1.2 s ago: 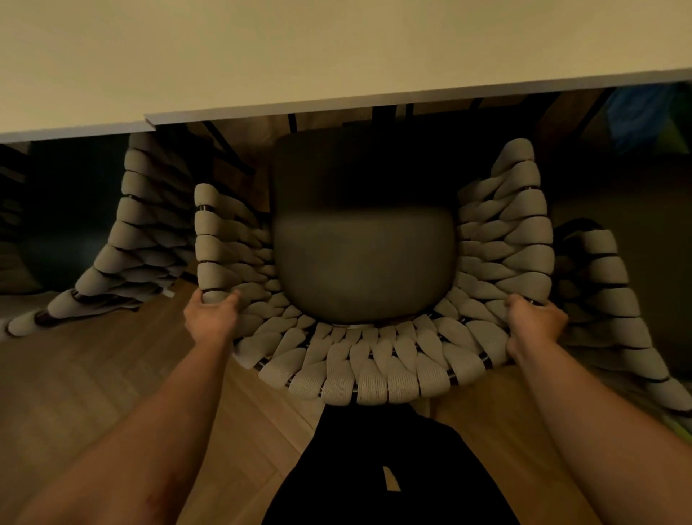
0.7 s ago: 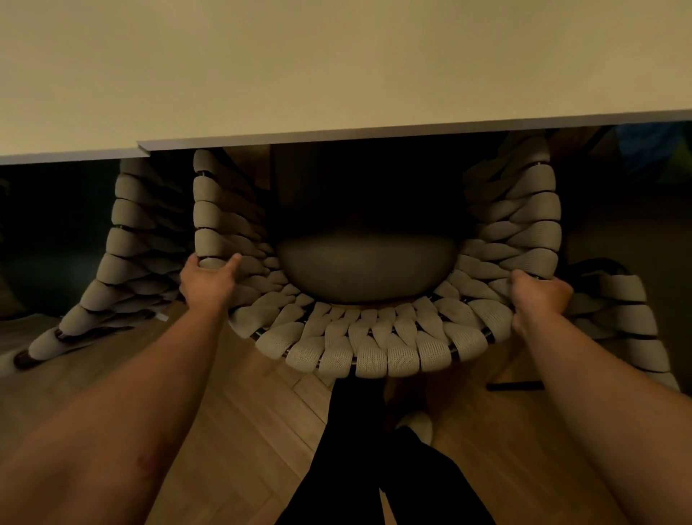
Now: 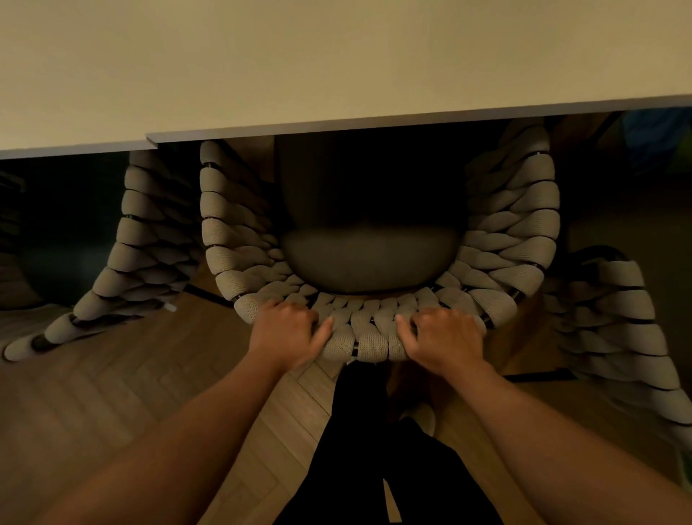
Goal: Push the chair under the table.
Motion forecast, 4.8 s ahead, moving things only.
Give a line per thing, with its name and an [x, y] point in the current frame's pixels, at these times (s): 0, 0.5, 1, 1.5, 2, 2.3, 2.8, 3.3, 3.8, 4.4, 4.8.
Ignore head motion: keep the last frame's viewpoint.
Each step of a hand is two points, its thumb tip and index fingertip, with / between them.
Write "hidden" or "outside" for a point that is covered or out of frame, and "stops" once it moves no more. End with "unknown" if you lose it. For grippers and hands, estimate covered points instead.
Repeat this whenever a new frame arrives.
woven grey chair with dark seat: [649, 303] [649, 303] [649, 303] [649, 303] [649, 303] [649, 303] [649, 303] [649, 303] [645, 315] [633, 316] [620, 282]
left hand: [329, 314]/[306, 337] [328, 309]/[303, 333] [325, 309]/[302, 332] [353, 350]/[333, 357] [600, 461]/[584, 452] outside outside outside outside [677, 368]/[636, 367] [648, 292]/[609, 291]
right hand: [399, 314]/[423, 341] [396, 313]/[423, 342] [395, 316]/[414, 332] [433, 384]/[430, 346] outside outside outside outside outside outside outside

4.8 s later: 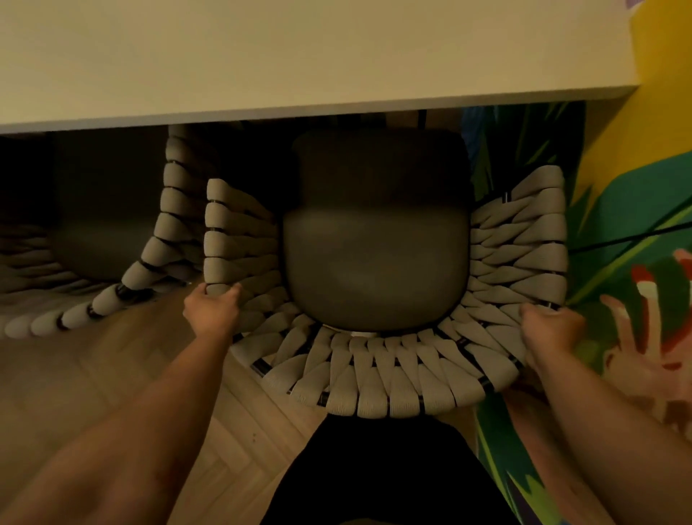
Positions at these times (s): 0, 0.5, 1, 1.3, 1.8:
woven grey chair with dark seat: [378, 276] [377, 228] [375, 228] [378, 223] [378, 222]
left hand: [237, 283]/[220, 281] [241, 200]/[222, 205] [237, 215]/[220, 217] [244, 212]/[221, 213] [335, 278]/[319, 296]
right hand: [521, 309]/[528, 310] [507, 220]/[517, 223] [507, 236]/[535, 223] [514, 226]/[545, 217] [405, 277]/[423, 299]

